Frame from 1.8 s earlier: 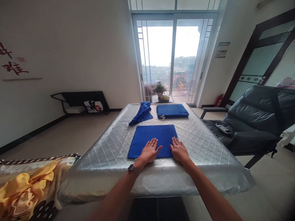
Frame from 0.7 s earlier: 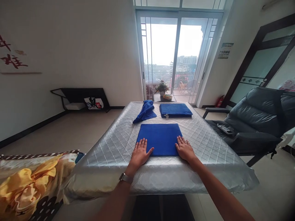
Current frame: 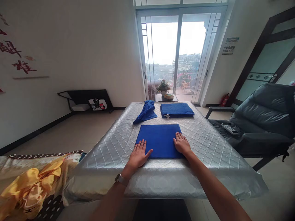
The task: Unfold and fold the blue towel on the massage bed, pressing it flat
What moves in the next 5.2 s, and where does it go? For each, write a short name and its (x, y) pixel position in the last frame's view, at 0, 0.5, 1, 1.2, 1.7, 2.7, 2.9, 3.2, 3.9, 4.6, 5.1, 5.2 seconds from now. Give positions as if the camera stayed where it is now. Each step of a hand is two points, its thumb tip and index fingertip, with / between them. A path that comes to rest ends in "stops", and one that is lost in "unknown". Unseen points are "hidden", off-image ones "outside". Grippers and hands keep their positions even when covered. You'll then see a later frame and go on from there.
left hand: (151, 150)/(145, 142) (179, 139)/(174, 134) (151, 138)/(145, 133) (152, 138)/(146, 133) (152, 138)/(145, 133) (177, 130)/(173, 126) (173, 129)/(169, 126) (155, 128)/(150, 125) (151, 128)/(146, 125) (151, 127)/(146, 124) (174, 132)/(171, 128) (168, 132)/(164, 128)
right hand: (174, 139)/(176, 134) (175, 140)/(176, 134) (174, 139)/(176, 134) (174, 139)/(176, 134) (172, 129)/(174, 125) stops

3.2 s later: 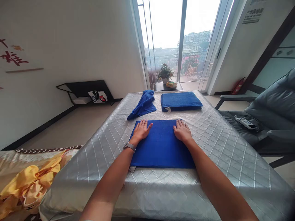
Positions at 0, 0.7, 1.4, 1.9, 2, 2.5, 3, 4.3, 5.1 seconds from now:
left hand: (152, 124)/(148, 120) (148, 124)/(142, 120) (148, 124)/(142, 120) (176, 129)/(172, 124) (168, 130)/(164, 124) (146, 130)/(140, 125) (145, 130)/(140, 125) (148, 139)/(142, 131) (179, 147)/(174, 136)

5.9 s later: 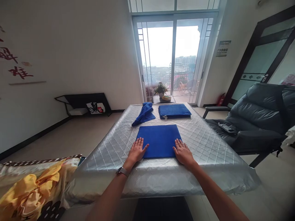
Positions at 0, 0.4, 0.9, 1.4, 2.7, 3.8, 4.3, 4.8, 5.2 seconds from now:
left hand: (148, 145)/(143, 138) (163, 145)/(160, 138) (165, 150)/(160, 143) (151, 152)/(142, 144) (148, 150)/(136, 145) (144, 143)/(139, 137) (144, 143)/(139, 137) (145, 141)/(139, 138) (172, 134)/(167, 130)

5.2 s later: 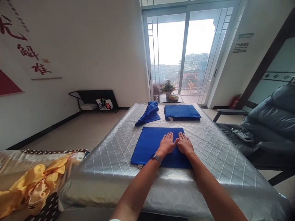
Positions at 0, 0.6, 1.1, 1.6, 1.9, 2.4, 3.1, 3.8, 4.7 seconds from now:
left hand: (178, 139)/(173, 134) (150, 135)/(143, 132) (149, 135)/(143, 132) (148, 134)/(142, 132) (150, 134)/(144, 129) (176, 132)/(171, 128) (152, 131)/(147, 127) (152, 130)/(147, 127) (154, 131)/(150, 127)
right hand: (178, 139)/(179, 133) (177, 138)/(179, 133) (176, 136)/(179, 132) (176, 132)/(179, 128) (176, 132)/(179, 128) (176, 132)/(178, 128) (176, 132)/(178, 128) (176, 132)/(179, 128) (177, 135)/(179, 130)

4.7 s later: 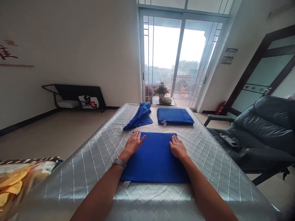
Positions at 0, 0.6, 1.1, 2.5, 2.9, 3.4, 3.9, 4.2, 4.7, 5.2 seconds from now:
left hand: (146, 137)/(140, 132) (167, 139)/(163, 134) (142, 143)/(136, 137) (143, 148)/(138, 140) (143, 148)/(138, 140) (145, 147)/(140, 139) (167, 153)/(162, 145) (145, 154)/(139, 145) (144, 154)/(138, 145) (162, 160)/(159, 149)
right hand: (170, 142)/(173, 137) (171, 142)/(173, 137) (171, 142)/(173, 137) (171, 142)/(173, 137) (170, 149)/(173, 142) (170, 149)/(173, 143) (171, 150)/(173, 143) (171, 150)/(173, 143) (171, 158)/(174, 150) (171, 159)/(174, 150)

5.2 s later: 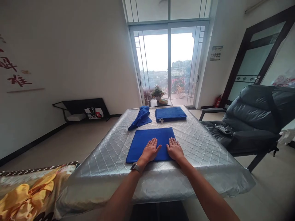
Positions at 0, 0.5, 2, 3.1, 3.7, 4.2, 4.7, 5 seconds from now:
left hand: (160, 146)/(157, 140) (157, 149)/(154, 143) (170, 156)/(167, 148) (147, 158)/(138, 148) (146, 157)/(138, 148) (172, 145)/(168, 139) (143, 144)/(137, 140) (143, 144)/(136, 140)
right hand: (167, 146)/(170, 140) (167, 146)/(170, 139) (169, 153)/(170, 145) (169, 150)/(170, 143) (168, 144)/(170, 138) stops

